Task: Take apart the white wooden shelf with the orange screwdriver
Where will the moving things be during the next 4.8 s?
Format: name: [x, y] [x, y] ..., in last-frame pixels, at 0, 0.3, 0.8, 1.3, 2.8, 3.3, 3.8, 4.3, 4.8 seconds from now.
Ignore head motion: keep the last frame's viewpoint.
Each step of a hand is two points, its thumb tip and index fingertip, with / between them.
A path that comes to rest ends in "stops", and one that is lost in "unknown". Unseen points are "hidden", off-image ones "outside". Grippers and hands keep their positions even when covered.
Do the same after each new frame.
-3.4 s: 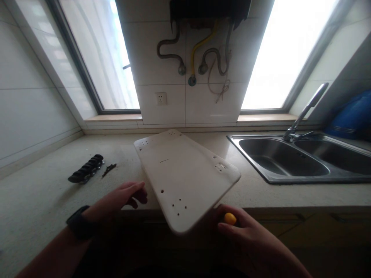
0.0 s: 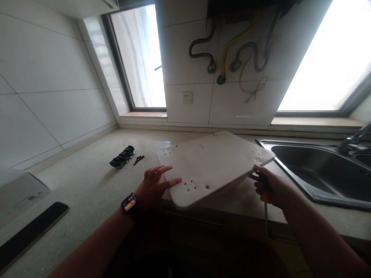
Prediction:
white wooden shelf: [210, 162] [216, 163] [220, 162] stops
orange and black screwdriver: [265, 195] [267, 208] [267, 218] hidden [203, 155] [192, 154] [193, 156] [197, 156] [198, 154]
small dark screw: [208, 187] [208, 187] [208, 187] [208, 187] [208, 187] [194, 185] stops
left hand: [162, 182]/[180, 179] [159, 181]/[175, 174] [158, 178]/[172, 164] [158, 167]/[161, 167] [181, 186]/[189, 181] [193, 177]/[198, 170] [198, 176]/[198, 177] [203, 176]/[196, 175] [200, 174]/[201, 173]
right hand: [253, 168]/[254, 172] [264, 179]/[264, 179] [265, 187]/[265, 186] unknown

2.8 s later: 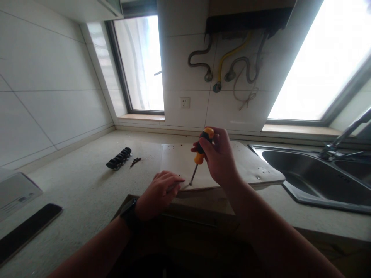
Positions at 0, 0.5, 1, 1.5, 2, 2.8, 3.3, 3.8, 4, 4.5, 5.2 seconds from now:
orange and black screwdriver: [199, 157] [190, 156] [191, 157] [194, 158] [195, 156] stops
left hand: [178, 187]/[186, 182] [189, 178]/[195, 172] [195, 177]/[194, 178] [199, 177]/[192, 176] [196, 175]/[197, 175] [198, 177]/[199, 171] [198, 177]/[194, 176] [198, 175]/[189, 176] [202, 177]/[191, 175] [202, 177]/[191, 175] [197, 177]/[199, 177]
right hand: [199, 139]/[207, 132] [189, 144]/[188, 127] [186, 145]/[188, 133] [186, 152]/[195, 134] [194, 150]/[194, 135] [192, 148]/[199, 131] [194, 143]/[202, 127] [192, 144]/[204, 128] [193, 143]/[204, 127] [191, 144]/[200, 128] [197, 142]/[194, 125]

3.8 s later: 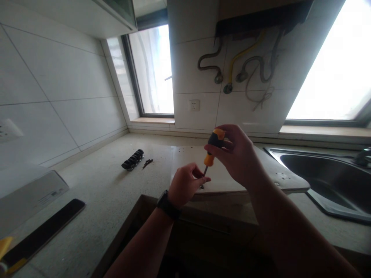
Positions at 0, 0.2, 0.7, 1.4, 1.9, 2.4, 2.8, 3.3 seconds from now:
left hand: [211, 179]/[201, 179] [215, 181]/[204, 178] [215, 181]/[204, 178] [210, 181]/[212, 180] [211, 180]/[204, 180] [211, 181]/[208, 178] [211, 181]/[210, 182] [213, 181]/[203, 180]
right hand: [205, 147]/[217, 132] [206, 146]/[218, 130] [204, 147]/[213, 131] [211, 146]/[207, 128] [206, 146]/[214, 130] [206, 147]/[210, 129] [205, 144]/[203, 129] [206, 145]/[207, 127]

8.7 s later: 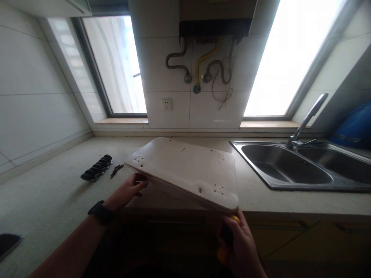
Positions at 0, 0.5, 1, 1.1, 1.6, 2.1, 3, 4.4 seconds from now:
orange and black screwdriver: [224, 250] [270, 222] [226, 166] [221, 165] [210, 163] [206, 163] [200, 163] [206, 161]
left hand: [150, 182]/[148, 178] [159, 190]/[156, 194] [194, 188]/[197, 185] [197, 184]/[202, 180] [204, 183]/[206, 179] [203, 182]/[205, 181] [206, 182]/[198, 182] [210, 181]/[200, 182]
right hand: [223, 212]/[225, 211] [285, 200]/[287, 196] [234, 146]/[250, 140] [227, 143]/[242, 137] [209, 142]/[223, 137] [200, 142]/[216, 136] [194, 149]/[197, 138] [196, 147]/[199, 134]

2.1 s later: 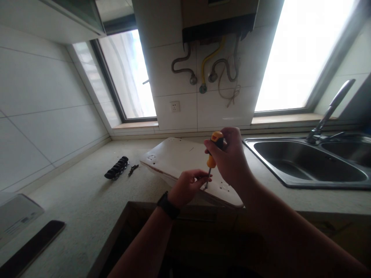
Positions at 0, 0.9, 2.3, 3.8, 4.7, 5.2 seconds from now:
left hand: [211, 179]/[213, 178] [215, 179]/[207, 179] [218, 177]/[209, 179] [219, 179]/[205, 178] [212, 179]/[212, 178] [215, 178]/[205, 179]
right hand: [205, 141]/[221, 135] [200, 148]/[203, 137] [202, 146]/[205, 134] [200, 144]/[207, 128] [209, 142]/[205, 121] [203, 142]/[203, 121]

